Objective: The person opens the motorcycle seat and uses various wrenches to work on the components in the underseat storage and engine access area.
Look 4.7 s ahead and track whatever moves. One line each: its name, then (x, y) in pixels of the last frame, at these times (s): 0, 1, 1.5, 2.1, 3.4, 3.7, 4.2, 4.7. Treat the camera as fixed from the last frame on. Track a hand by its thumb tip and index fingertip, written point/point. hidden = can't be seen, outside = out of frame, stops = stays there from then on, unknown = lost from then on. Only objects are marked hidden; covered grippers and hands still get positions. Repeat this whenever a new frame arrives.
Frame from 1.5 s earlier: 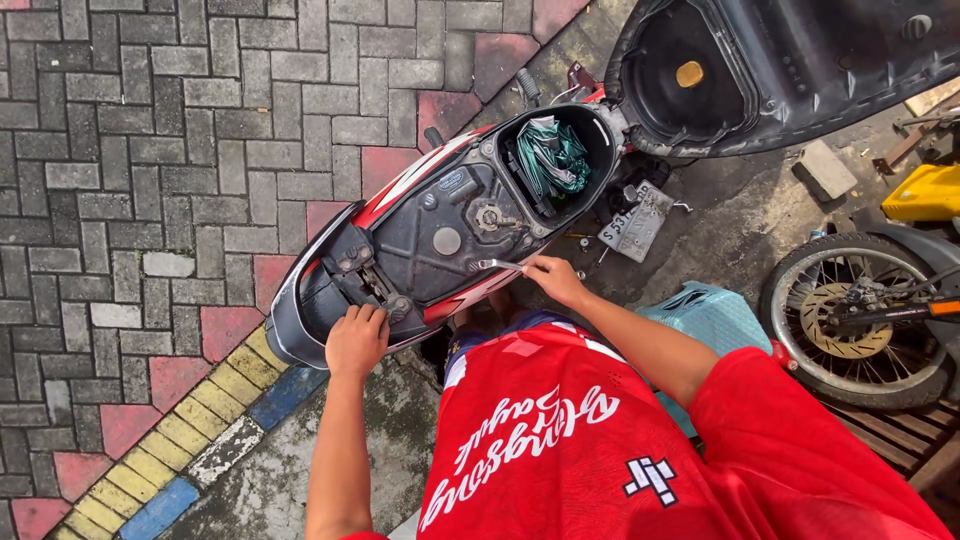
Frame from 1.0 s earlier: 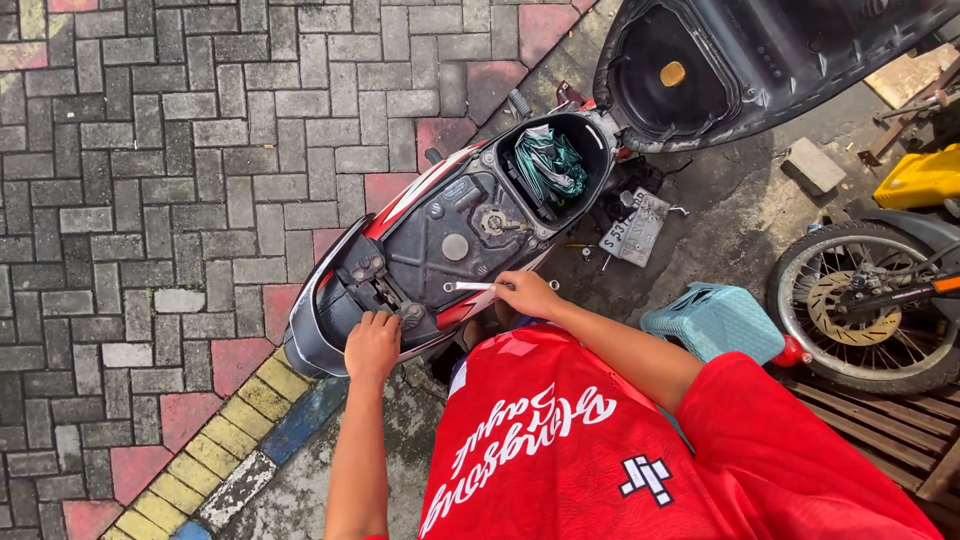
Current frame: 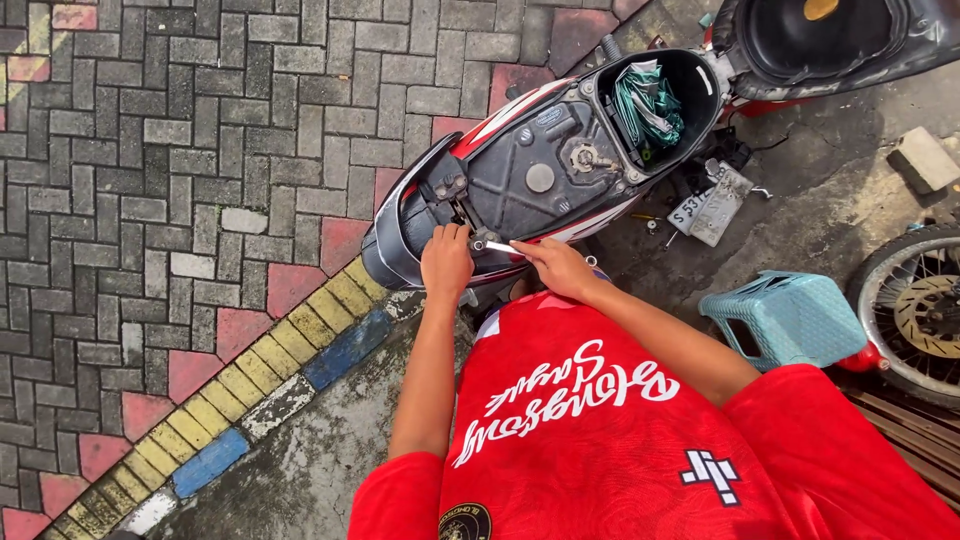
silver double-ended ring wrench: (534, 253) (527, 228) (541, 207) (542, 244) (540, 242) (540, 242) (541, 239) (527, 235)
right hand: (532, 255)/(512, 245) (520, 234)/(509, 229) (535, 207)/(529, 195) (534, 245)/(528, 235) (532, 246)/(525, 236) (531, 245)/(524, 235) (532, 238)/(529, 234) (516, 228)/(513, 233)

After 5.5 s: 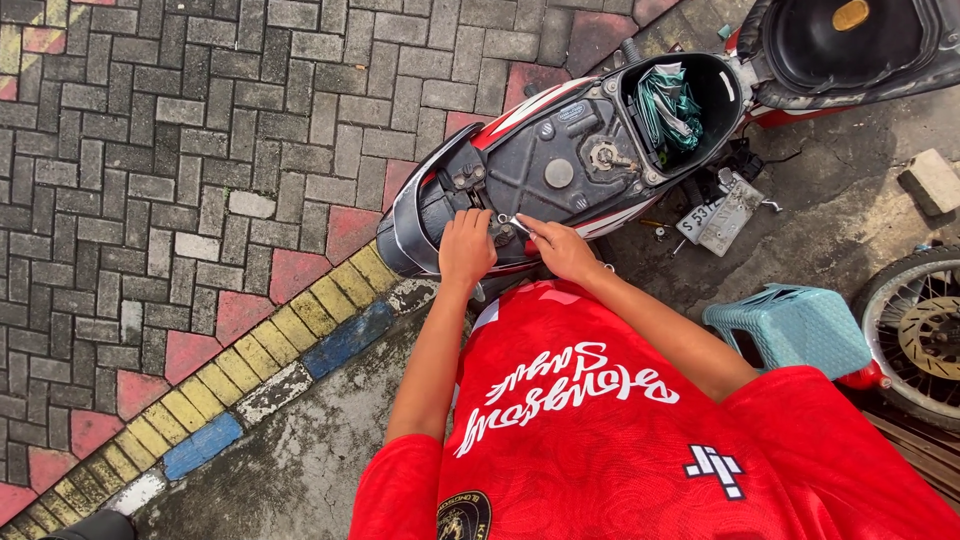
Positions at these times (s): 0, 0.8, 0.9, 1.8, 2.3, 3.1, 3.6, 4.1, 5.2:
silver double-ended ring wrench: (554, 245) (542, 257) (544, 257) (539, 201) (516, 234) (510, 232) hidden hidden (545, 256)
left hand: (485, 233)/(488, 216) (430, 230)/(438, 215) (430, 230)/(439, 215) (432, 230)/(441, 217) (430, 231)/(440, 217) (428, 231)/(438, 217) (429, 231)/(439, 218) (422, 231)/(432, 216) (430, 236)/(439, 219)
right hand: (535, 236)/(517, 217) (524, 254)/(504, 238) (525, 252)/(504, 236) (513, 213)/(513, 213) (493, 239)/(495, 235) (488, 243)/(494, 227) unknown

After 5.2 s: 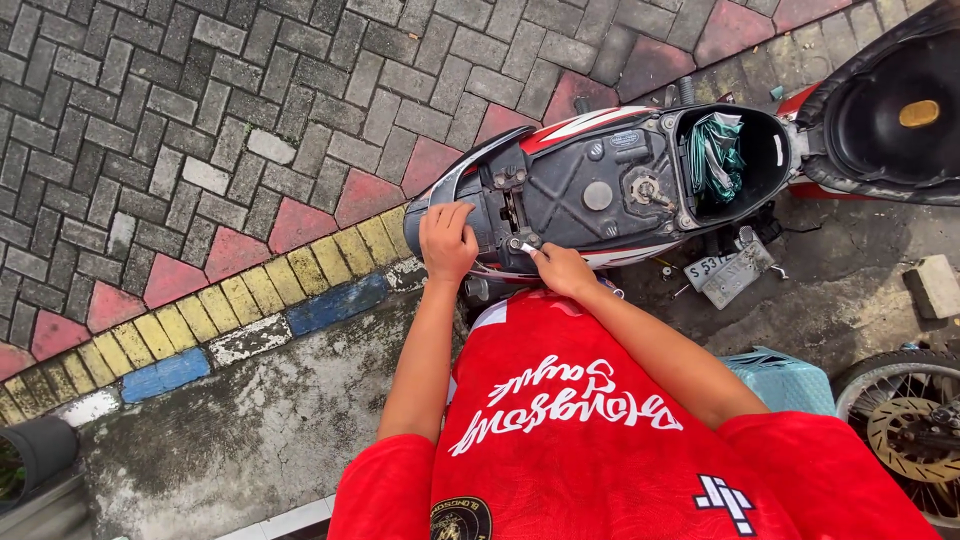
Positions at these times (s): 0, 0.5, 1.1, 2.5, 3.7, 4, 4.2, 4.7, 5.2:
silver double-ended ring wrench: (566, 270) (570, 225) (546, 246) (578, 245) (578, 211) (567, 234) stops
right hand: (533, 253)/(540, 261) (537, 237)/(547, 239) (518, 253)/(524, 238) (548, 223)/(557, 237) (548, 225)/(566, 221) (538, 234)/(550, 231) (535, 240)/(545, 229) stops

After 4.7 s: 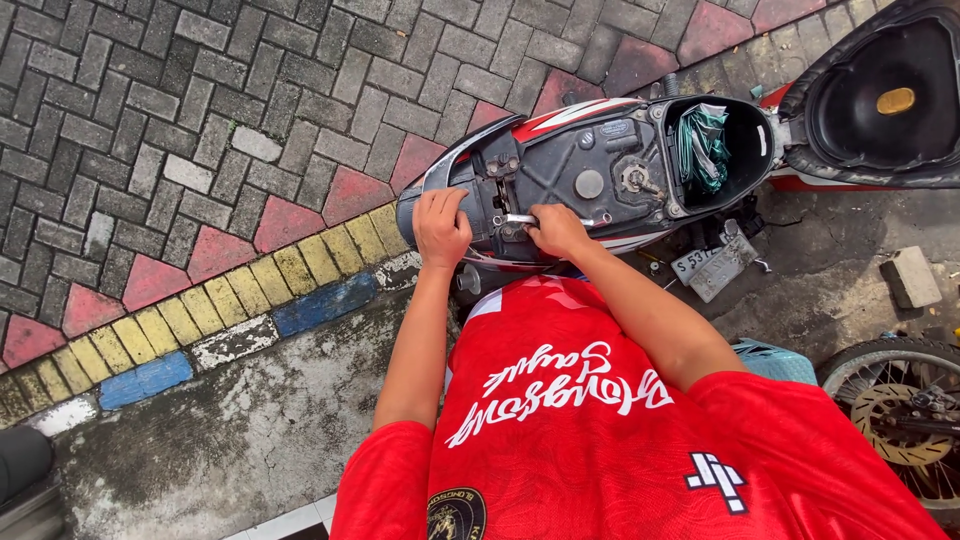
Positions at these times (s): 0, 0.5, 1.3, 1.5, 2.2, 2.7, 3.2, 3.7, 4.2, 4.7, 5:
silver double-ended ring wrench: (550, 220) (557, 225) (552, 235) (553, 235) (563, 230) (540, 218) (525, 208) (522, 204) (531, 196) (530, 208) (533, 206)
right hand: (529, 227)/(531, 216) (534, 228)/(535, 217) (529, 245)/(525, 226) (527, 242)/(524, 229) (540, 223)/(541, 213) (528, 208)/(514, 184) (515, 195)/(504, 169) (516, 193)/(503, 168) (518, 191)/(504, 169) (534, 227)/(540, 230) (533, 210)/(543, 232)

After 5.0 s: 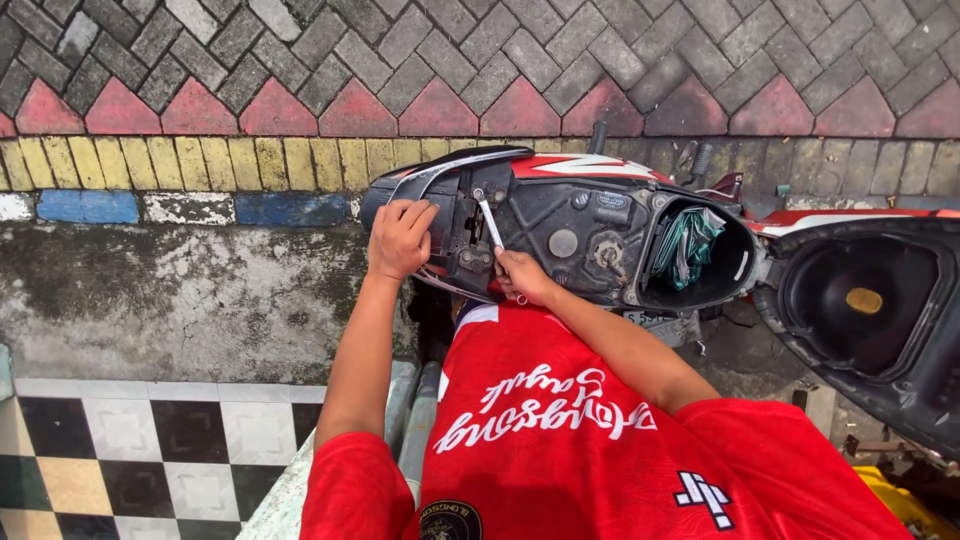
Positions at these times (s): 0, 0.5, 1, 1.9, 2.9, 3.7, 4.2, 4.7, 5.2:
left hand: (422, 223)/(435, 207) (424, 223)/(437, 204) (424, 221)/(436, 204) (424, 223)/(435, 207) (425, 221)/(438, 202) (541, 278)/(537, 257) (537, 269)/(535, 253) stops
right hand: (496, 247)/(497, 272) (493, 242)/(499, 271) (493, 244)/(502, 277) (491, 246)/(502, 277) (492, 245)/(505, 278) (493, 241)/(498, 269) (517, 241)/(522, 263) (583, 300)/(584, 313) (491, 260)/(492, 265)

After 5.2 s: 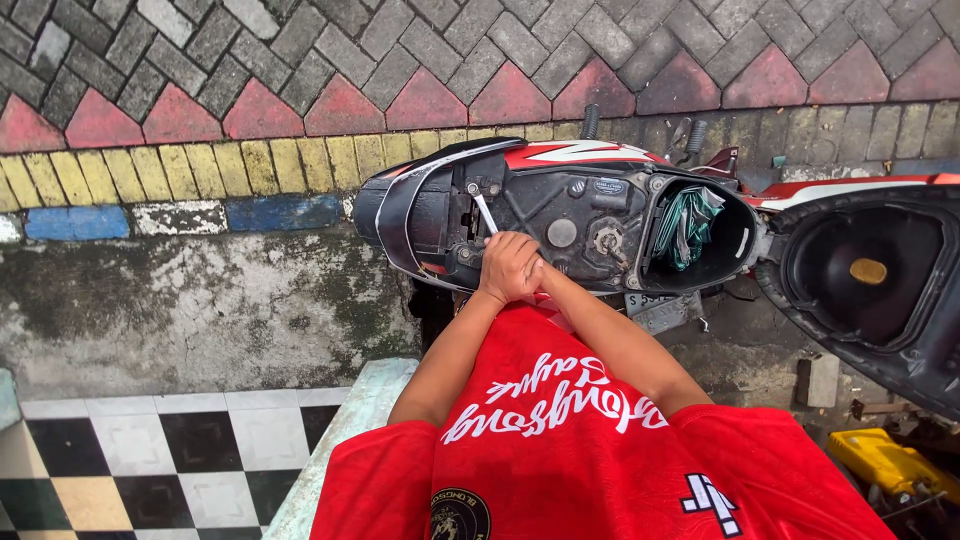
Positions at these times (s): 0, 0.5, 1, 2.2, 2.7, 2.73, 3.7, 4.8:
silver double-ended ring wrench: (497, 235) (502, 238) (501, 238) (504, 245) (505, 245) (505, 244) (511, 239) (532, 220)
left hand: (543, 260)/(540, 247) (499, 259)/(500, 244) (500, 269)/(516, 256) (536, 264)/(528, 255) (539, 258)/(533, 255) (540, 258)/(534, 255) (527, 252)/(527, 256) (532, 244)/(535, 246)
right hand: (495, 253)/(496, 259) (501, 256)/(506, 254) (507, 262)/(515, 257) (520, 265)/(515, 276) (515, 261)/(515, 269) (516, 261)/(516, 269) (525, 265)/(528, 268) (544, 236)/(561, 232)

